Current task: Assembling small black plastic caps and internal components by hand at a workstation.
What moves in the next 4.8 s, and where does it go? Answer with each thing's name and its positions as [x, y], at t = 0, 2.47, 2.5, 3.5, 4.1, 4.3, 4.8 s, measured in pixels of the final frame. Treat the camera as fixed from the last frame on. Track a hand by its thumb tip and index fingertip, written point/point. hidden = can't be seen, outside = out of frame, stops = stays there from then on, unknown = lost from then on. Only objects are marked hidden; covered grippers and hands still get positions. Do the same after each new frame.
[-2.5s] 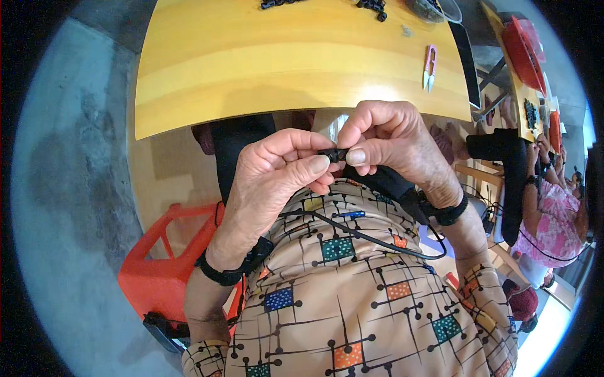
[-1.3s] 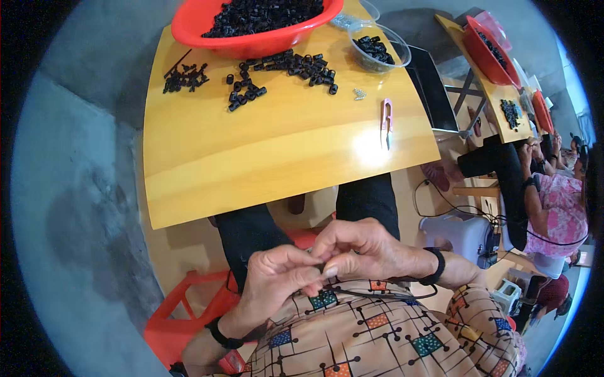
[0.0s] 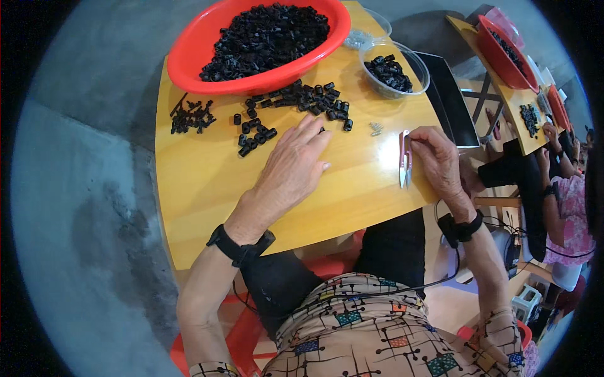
left hand: [324, 165]/[329, 130] [258, 82]/[267, 50] [258, 82]/[267, 50] [256, 81]/[262, 50] [279, 83]/[297, 53] [280, 80]/[295, 51] [279, 74]/[286, 62]

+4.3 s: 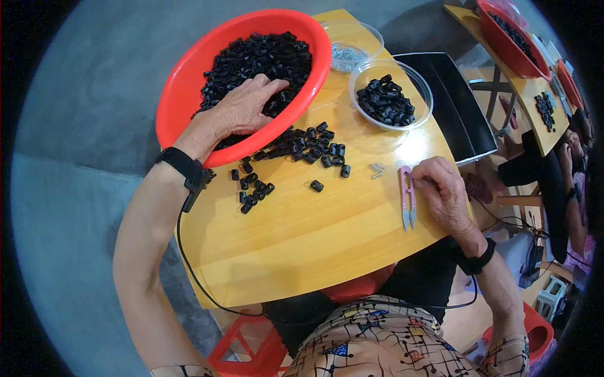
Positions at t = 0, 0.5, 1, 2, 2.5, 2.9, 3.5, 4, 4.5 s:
handful of black plastic parts: hidden [266, 105] [225, 89] [273, 188] [283, 159] [282, 157] [283, 173] [277, 180] [277, 180]
left hand: [274, 121]/[284, 85] [271, 114]/[277, 97] [247, 78]/[242, 79] [295, 167]/[294, 167] [305, 167]/[299, 159] [304, 167]/[299, 157] [293, 178]/[285, 153] [188, 109]/[190, 103] [226, 128]/[234, 99]

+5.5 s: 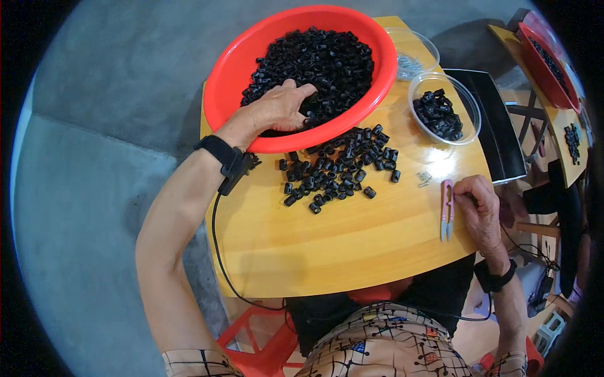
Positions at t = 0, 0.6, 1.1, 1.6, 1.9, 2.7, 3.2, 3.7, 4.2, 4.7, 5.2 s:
handful of black plastic parts: [306, 106] [275, 84] [249, 90] [305, 189] [320, 164] [324, 171] [320, 174] [308, 183] [308, 183] [308, 183] hidden
left hand: [299, 119]/[311, 91] [298, 74]/[294, 78] [266, 62]/[270, 70] [334, 181]/[331, 176] [335, 171]/[329, 157] [344, 186]/[332, 159] [337, 204]/[325, 167] [284, 159]/[281, 138] [275, 201]/[272, 179] [295, 235]/[289, 215] [295, 228]/[292, 221]
right hand: [462, 197]/[462, 194] [460, 197]/[463, 194] [461, 196]/[464, 193] [460, 192]/[462, 189] [459, 191]/[461, 188] [458, 190]/[460, 188] [458, 189]/[459, 187] stops

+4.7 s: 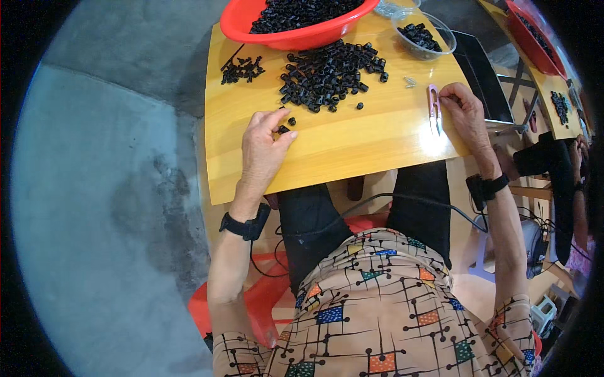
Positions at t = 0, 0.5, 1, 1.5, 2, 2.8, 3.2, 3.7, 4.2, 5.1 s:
black plastic barrel cap: [282, 130] [283, 129] [321, 133] [320, 134] [320, 132] [300, 127] [302, 127] [304, 126] [313, 135] [328, 167]
small black plastic insert: [292, 121] [290, 123] [331, 127] [331, 125] [331, 125] [331, 125] [331, 125] [331, 126] [341, 136] [395, 141]
left hand: [292, 134]/[287, 114] [293, 126]/[290, 118] [331, 133]/[330, 120] [331, 136]/[322, 115] [329, 136]/[312, 126] [306, 128]/[298, 118] [308, 130]/[298, 118] [308, 128]/[302, 119] [315, 140]/[309, 126] [328, 173]/[328, 163]
right hand: [444, 100]/[445, 98] [443, 98]/[444, 97] [445, 97]/[446, 93] [414, 85]/[413, 81] [398, 120]/[401, 118] [366, 128]/[362, 115] [342, 123]/[341, 120] [339, 125]/[336, 118] [344, 142]/[348, 134] [401, 144]/[403, 140]

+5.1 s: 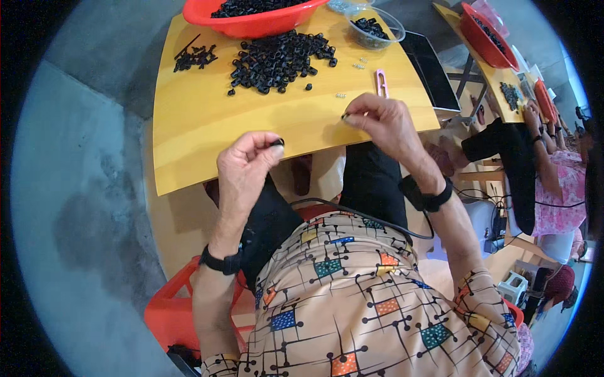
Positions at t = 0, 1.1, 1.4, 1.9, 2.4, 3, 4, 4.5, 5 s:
black plastic barrel cap: [277, 143] [288, 155] [306, 176] [319, 206] [317, 211] [323, 215] [312, 215] [293, 210] [301, 208]
small black plastic insert: [344, 117] [349, 99] [350, 94] [350, 94] [350, 94] [350, 94] [350, 94] [350, 94] [335, 168]
small metal spring: [341, 95] [327, 126] [314, 172] [325, 201] [327, 206] [330, 212] [315, 215] [296, 210] [305, 207]
left hand: [277, 150]/[277, 140] [288, 160]/[286, 148] [305, 181]/[305, 168] [320, 211]/[319, 199] [318, 215]/[318, 207] [321, 221]/[322, 208] [311, 219]/[313, 209] [290, 215]/[295, 203] [299, 210]/[301, 198]
right hand: [350, 120]/[352, 116] [340, 126]/[340, 123] [326, 175]/[327, 170] [328, 206]/[330, 191] [327, 216]/[333, 204] [334, 217]/[338, 210] [342, 176]/[341, 170] [354, 91]/[356, 87] [341, 160]/[345, 157]

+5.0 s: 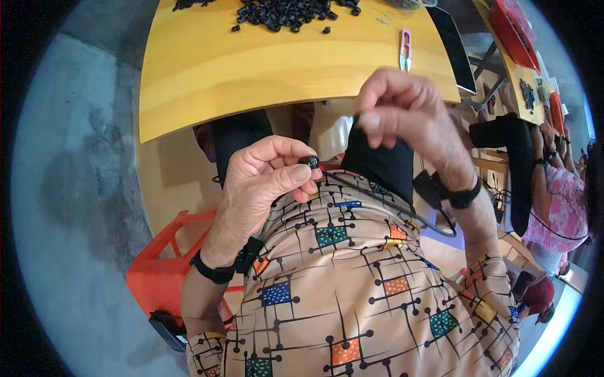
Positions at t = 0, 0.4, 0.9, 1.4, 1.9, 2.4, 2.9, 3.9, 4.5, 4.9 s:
black plastic barrel cap: [309, 162] [328, 182] [343, 218] [349, 249] [392, 77] hidden hidden hidden hidden hidden
small black plastic insert: [357, 120] [344, 179] [349, 218] [381, 143] [404, 77] hidden hidden hidden hidden hidden
pinch of small metal springs: hidden hidden hidden [392, 14] [392, 14] [392, 14] [394, 21] [386, 36] [378, 32] [378, 32]
left hand: [306, 165]/[309, 150] [327, 187]/[330, 173] [338, 228]/[334, 214] [348, 255]/[347, 245] [322, 115]/[322, 94] [315, 40]/[316, 27] [301, 34]/[302, 27] [302, 29]/[303, 26] stops
right hand: [363, 112]/[368, 110] [348, 176]/[351, 167] [352, 225]/[359, 214] [353, 254]/[351, 232] [412, 77]/[409, 79] [409, 12]/[409, 11] [389, 28]/[393, 27] [386, 45]/[389, 44] [393, 39]/[388, 32] [385, 33]/[384, 30]

